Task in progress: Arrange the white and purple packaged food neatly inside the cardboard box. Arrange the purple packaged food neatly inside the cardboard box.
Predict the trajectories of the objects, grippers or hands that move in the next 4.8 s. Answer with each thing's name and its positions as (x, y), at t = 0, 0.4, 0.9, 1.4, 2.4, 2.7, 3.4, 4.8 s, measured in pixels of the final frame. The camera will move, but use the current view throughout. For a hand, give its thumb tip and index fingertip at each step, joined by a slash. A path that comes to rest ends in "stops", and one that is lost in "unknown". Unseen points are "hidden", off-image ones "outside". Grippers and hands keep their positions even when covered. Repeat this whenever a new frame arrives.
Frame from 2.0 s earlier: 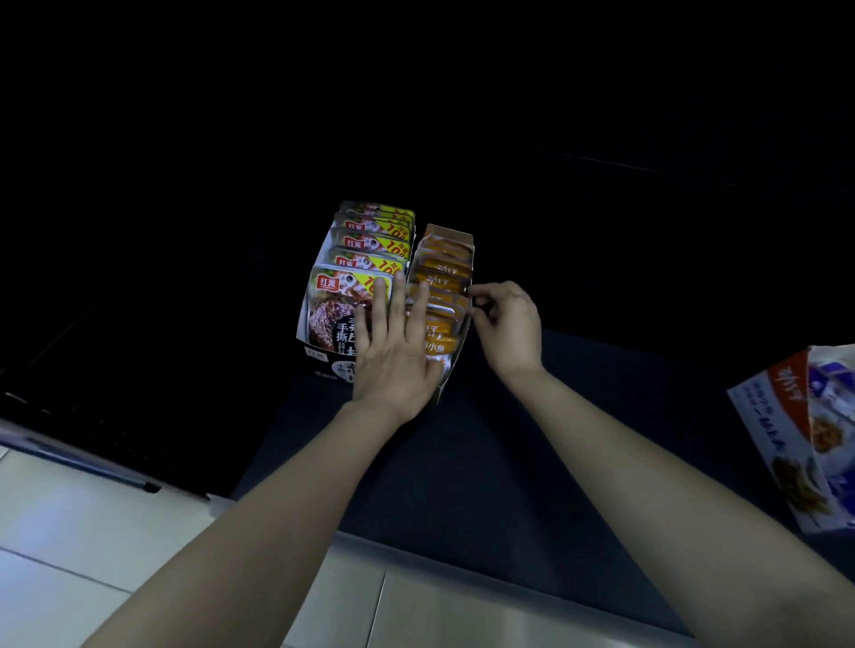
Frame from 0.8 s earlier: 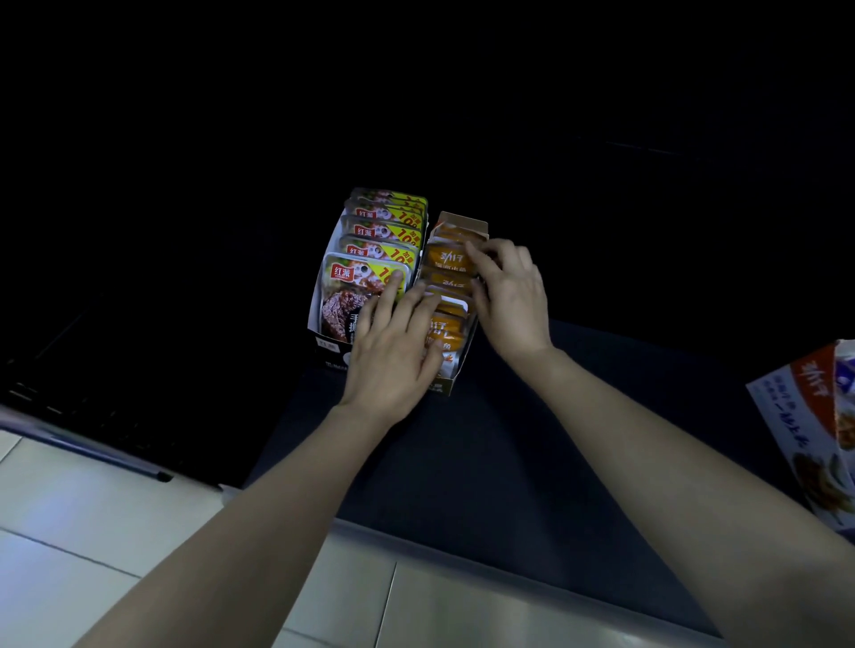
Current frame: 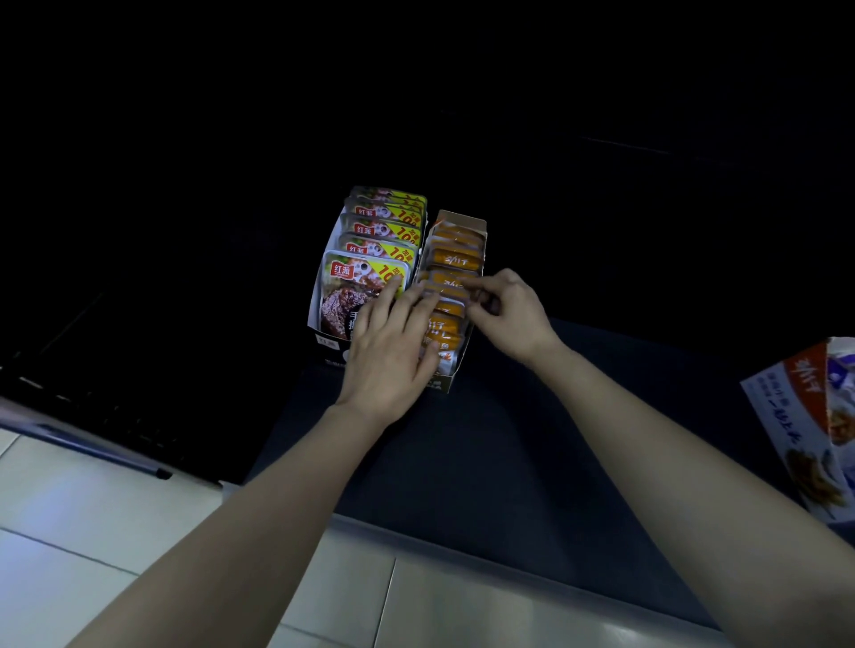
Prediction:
purple and white cardboard display box: (808, 428) (808, 428) (808, 428) (808, 428) (808, 428) (835, 430) (756, 412) outside
left hand: (433, 338)/(432, 291) (431, 342)/(432, 293) (432, 336)/(427, 278) (433, 331)/(431, 278) (562, 385)/(577, 352) (736, 463)/(761, 422) (747, 421)/(727, 410) (762, 362)/(732, 330)
right hand: (464, 298)/(466, 273) (463, 302)/(460, 295) (469, 279)/(461, 272) (461, 303)/(457, 275) (661, 377)/(645, 350) outside (802, 412)/(791, 409) (838, 335)/(831, 341)

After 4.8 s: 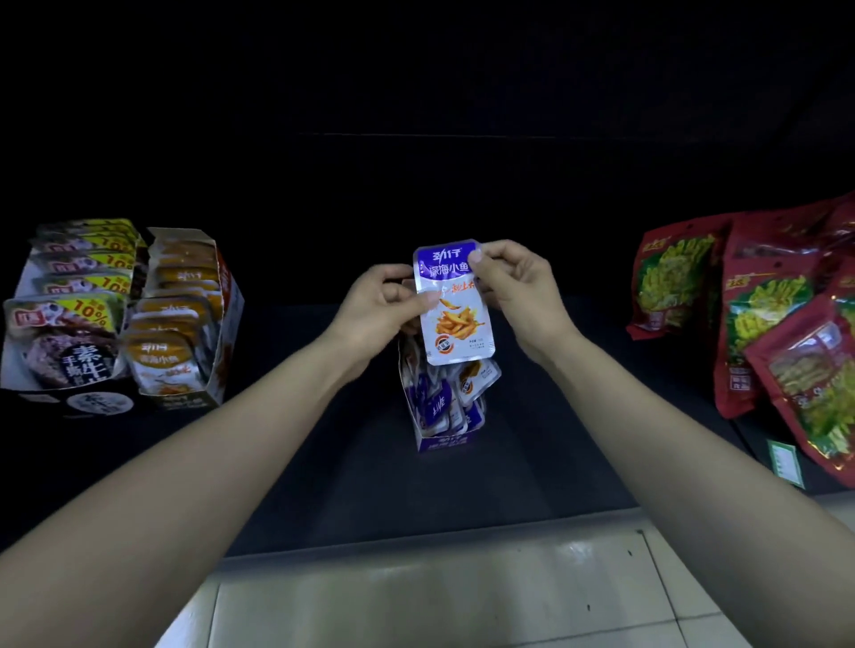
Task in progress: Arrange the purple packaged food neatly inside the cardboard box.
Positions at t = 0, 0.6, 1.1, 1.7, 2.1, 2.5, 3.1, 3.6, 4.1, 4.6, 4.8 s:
stack of white and purple snack packets: (453, 302) (362, 324) (379, 344) (405, 343) (406, 340) (410, 310) (362, 329) (374, 335) (377, 326) (369, 339) (371, 342)
pair of white and purple snack packets: hidden (434, 341) (454, 315) (491, 295) (469, 291) (419, 301) hidden hidden hidden hidden hidden
white and purple snack packet: hidden hidden hidden hidden hidden hidden (437, 340) (457, 282) (407, 324) (379, 343) (379, 345)
left hand: (434, 296)/(420, 275) (347, 307)/(349, 312) (368, 326)/(371, 330) (390, 330)/(391, 322) (389, 314)/(394, 294) (401, 314)/(386, 269) (365, 310)/(369, 295) (381, 317)/(383, 300) (390, 302)/(391, 277) (383, 324)/(375, 303) (385, 327)/(379, 306)
right hand: (471, 259)/(470, 265) (443, 327)/(449, 326) (481, 306)/(485, 305) (521, 294)/(536, 272) (497, 292)/(516, 270) (441, 309)/(431, 284) (443, 346)/(461, 334) (484, 295)/(496, 297) (418, 346)/(428, 312) (453, 342)/(469, 352) (445, 347)/(461, 351)

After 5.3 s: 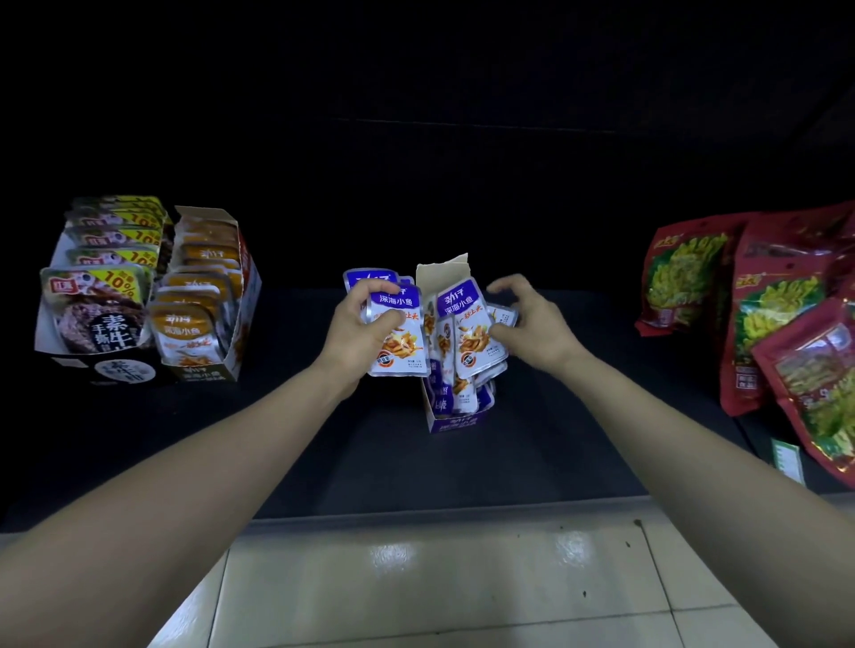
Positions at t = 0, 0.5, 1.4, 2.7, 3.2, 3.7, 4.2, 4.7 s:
stack of white and purple snack packets: (389, 323) (388, 322) (400, 313) (398, 320) (413, 321) (388, 311) (386, 326) (388, 327)
white and purple snack packet: (472, 327) (502, 300) (416, 308) hidden hidden hidden hidden hidden
white and purple snack packet: hidden hidden hidden (428, 304) (433, 309) (400, 295) (397, 318) hidden
white and purple snack packet: hidden hidden hidden hidden hidden (474, 342) (501, 259) (422, 307)
left hand: (403, 311)/(396, 290) (404, 309)/(398, 287) (399, 296)/(419, 286) (412, 308)/(400, 284) (412, 311)/(403, 239) (402, 289)/(396, 274) (404, 316)/(394, 295) (404, 295)/(404, 293)
right hand: (488, 327)/(491, 297) (502, 303)/(515, 290) (466, 281)/(471, 262) (451, 331)/(433, 315) (433, 303)/(420, 294) (474, 288)/(485, 278) (515, 271)/(511, 262) (420, 320)/(414, 306)

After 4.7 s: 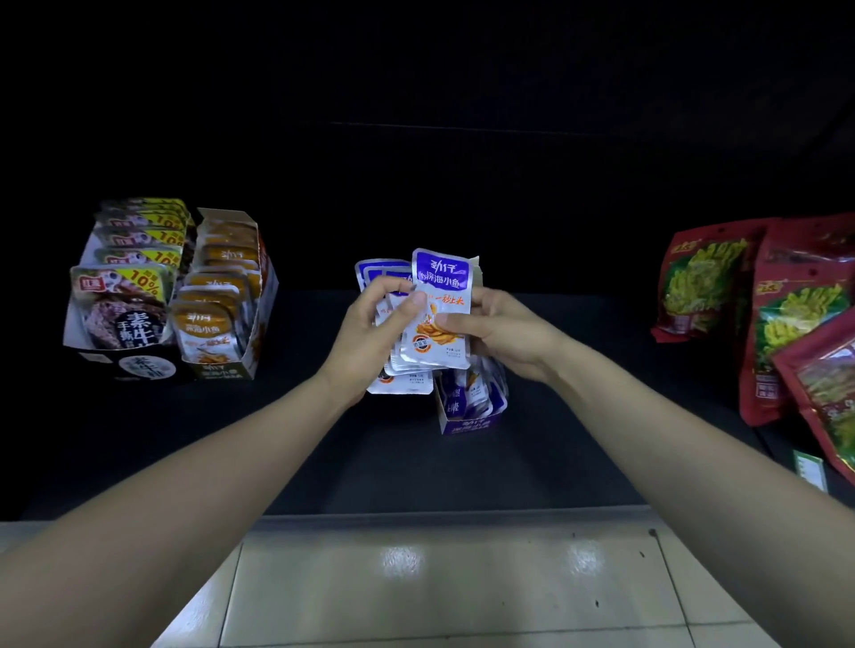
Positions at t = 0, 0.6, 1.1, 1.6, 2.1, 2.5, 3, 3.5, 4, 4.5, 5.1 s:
purple and white cardboard display box: (472, 385) (472, 385) (472, 385) (472, 385) (453, 346) (448, 342) (450, 341) (451, 338) (444, 342) (438, 343) (430, 339)
stack of white and purple snack packets: (403, 327) (416, 331) (381, 323) (379, 330) (399, 338) (397, 340) (396, 345) (400, 348) (396, 348) (396, 346) (389, 344)
white and purple snack packet: (437, 309) (436, 319) (397, 304) (394, 313) (414, 325) (411, 327) (410, 332) (413, 336) (410, 336) (408, 333) (401, 333)
left hand: (420, 296)/(419, 294) (426, 310)/(430, 259) (397, 304)/(392, 287) (395, 315)/(390, 296) (415, 326)/(415, 308) (413, 329)/(411, 312) (413, 335)/(412, 317) (416, 338)/(415, 320) (414, 339)/(413, 321) (413, 340)/(410, 320) (405, 338)/(404, 320)
right hand: (435, 322)/(429, 308) (441, 294)/(428, 301) (472, 310)/(478, 318) (455, 339)/(478, 326) (446, 371)/(479, 334) (446, 366)/(479, 355) (437, 363)/(469, 345) (438, 358)/(465, 357) (431, 363)/(460, 362) (437, 353)/(454, 344) (442, 344)/(465, 321)

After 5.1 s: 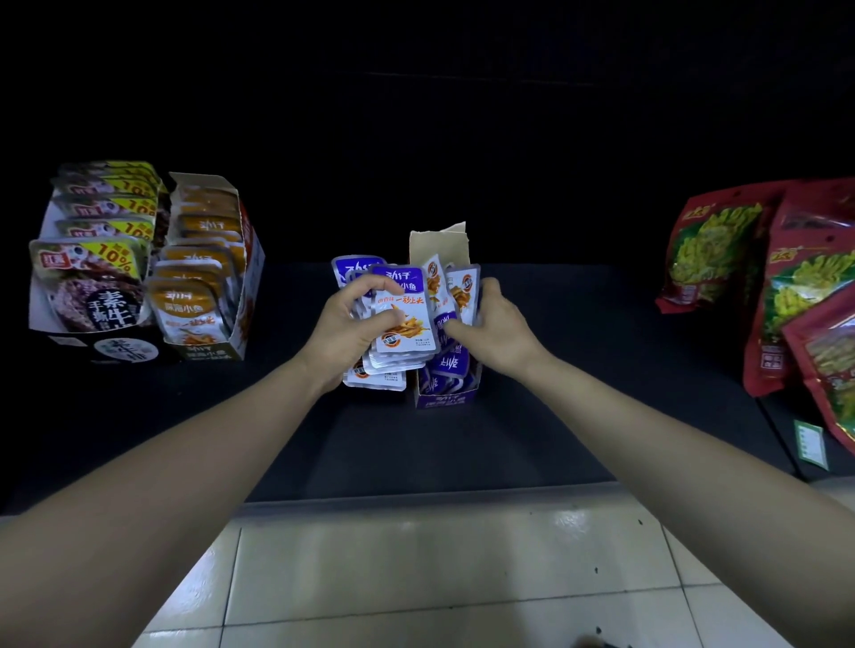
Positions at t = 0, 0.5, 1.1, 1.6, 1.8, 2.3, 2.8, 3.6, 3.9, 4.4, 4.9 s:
purple and white cardboard display box: (445, 325) (447, 359) stops
stack of white and purple snack packets: (387, 322) (378, 324) (377, 323) (374, 321) (380, 324) (376, 328) (370, 314) (350, 317) stops
white and purple snack packet: hidden (445, 296) (459, 307) (487, 283) (484, 297) (418, 321) (394, 305) (365, 305) (368, 307) stops
left hand: (405, 314)/(403, 295) (399, 318)/(398, 298) (398, 315)/(397, 296) (394, 312)/(394, 292) (398, 310)/(400, 295) (406, 315)/(400, 293) (380, 295)/(385, 272) (361, 296)/(351, 280) (364, 299)/(352, 282) stops
right hand: (444, 320)/(467, 295) (470, 306)/(480, 274) (481, 303)/(478, 294) (521, 269)/(523, 246) (503, 264)/(495, 252) (417, 264)/(438, 243) (408, 286)/(417, 245) (464, 307)/(476, 278) (455, 322)/(455, 326) (446, 332)/(458, 342) (446, 324)/(470, 328)

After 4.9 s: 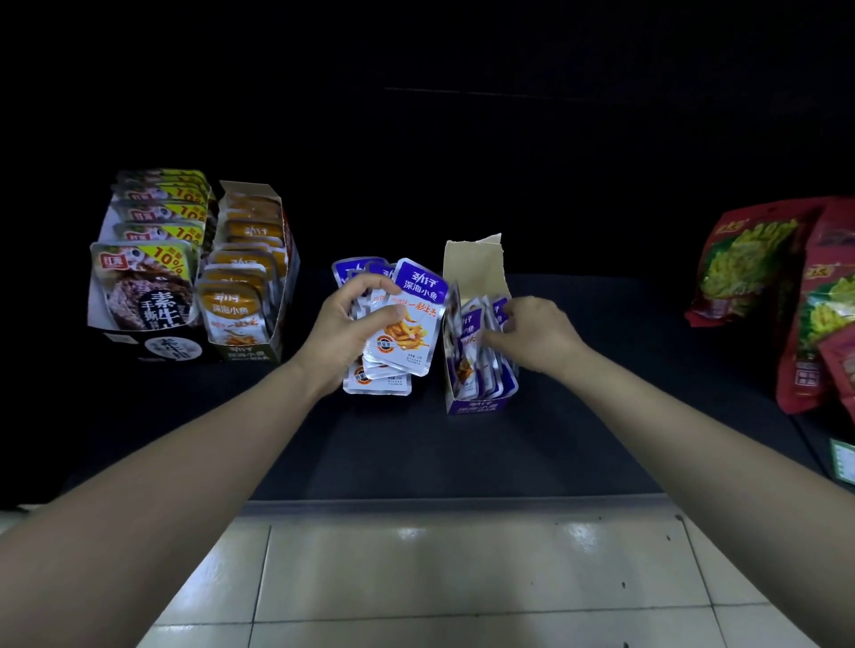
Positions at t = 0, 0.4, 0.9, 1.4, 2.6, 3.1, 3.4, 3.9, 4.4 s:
purple and white cardboard display box: (478, 331) (471, 332) (468, 333) (466, 334) (450, 334) (451, 335) (445, 336) (441, 338) (448, 342)
stack of white and purple snack packets: (390, 326) (397, 330) (395, 331) (394, 333) (368, 338) (371, 364) (374, 365) (361, 367) (364, 368)
white and purple snack packet: (407, 318) (414, 322) (411, 324) (409, 325) (381, 327) (384, 353) (388, 352) (372, 353) (375, 355)
small bunch of white and purple snack packets: (481, 347) (473, 349) (468, 350) (464, 349) (459, 350) (462, 360) (458, 368) (442, 380) (454, 389)
left hand: (405, 309)/(398, 292) (413, 313)/(405, 298) (409, 315)/(403, 299) (408, 317)/(401, 301) (377, 321)/(367, 306) (379, 347)/(370, 333) (384, 345)/(372, 332) (367, 349)/(357, 335) (370, 350)/(361, 335)
right hand: (480, 332)/(504, 337) (452, 349)/(483, 328) (454, 356)/(478, 347) (446, 367)/(465, 335) (457, 374)/(460, 324) (470, 384)/(466, 334) (472, 387)/(462, 338) (458, 406)/(449, 350) (456, 411)/(446, 359)

